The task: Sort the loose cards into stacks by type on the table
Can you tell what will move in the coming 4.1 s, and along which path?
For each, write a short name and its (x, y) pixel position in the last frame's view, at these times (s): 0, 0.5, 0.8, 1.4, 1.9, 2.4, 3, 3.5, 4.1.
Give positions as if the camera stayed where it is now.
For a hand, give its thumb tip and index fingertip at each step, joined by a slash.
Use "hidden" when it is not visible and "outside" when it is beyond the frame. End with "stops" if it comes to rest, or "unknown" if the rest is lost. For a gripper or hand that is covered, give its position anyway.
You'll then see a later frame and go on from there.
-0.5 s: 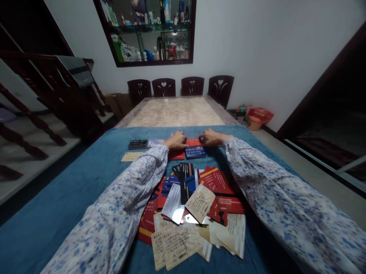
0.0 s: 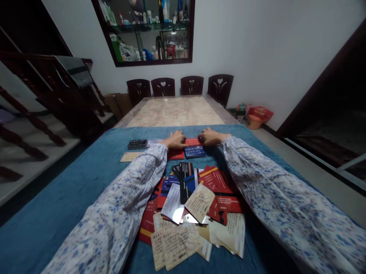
left hand: (187, 146)/(184, 144) (187, 146)/(184, 145) (186, 146)/(183, 145) (184, 146)/(184, 144) (187, 151)/(188, 147) (193, 162)/(194, 157) (206, 179)/(209, 171) (215, 195)/(215, 187) (224, 206)/(217, 197)
right hand: (200, 146)/(199, 143) (200, 146)/(198, 142) (200, 146)/(198, 140) (203, 142)/(200, 137) (208, 144)/(207, 143) (217, 156)/(216, 157) (224, 171)/(223, 170) (232, 182)/(231, 181) (233, 207)/(227, 191)

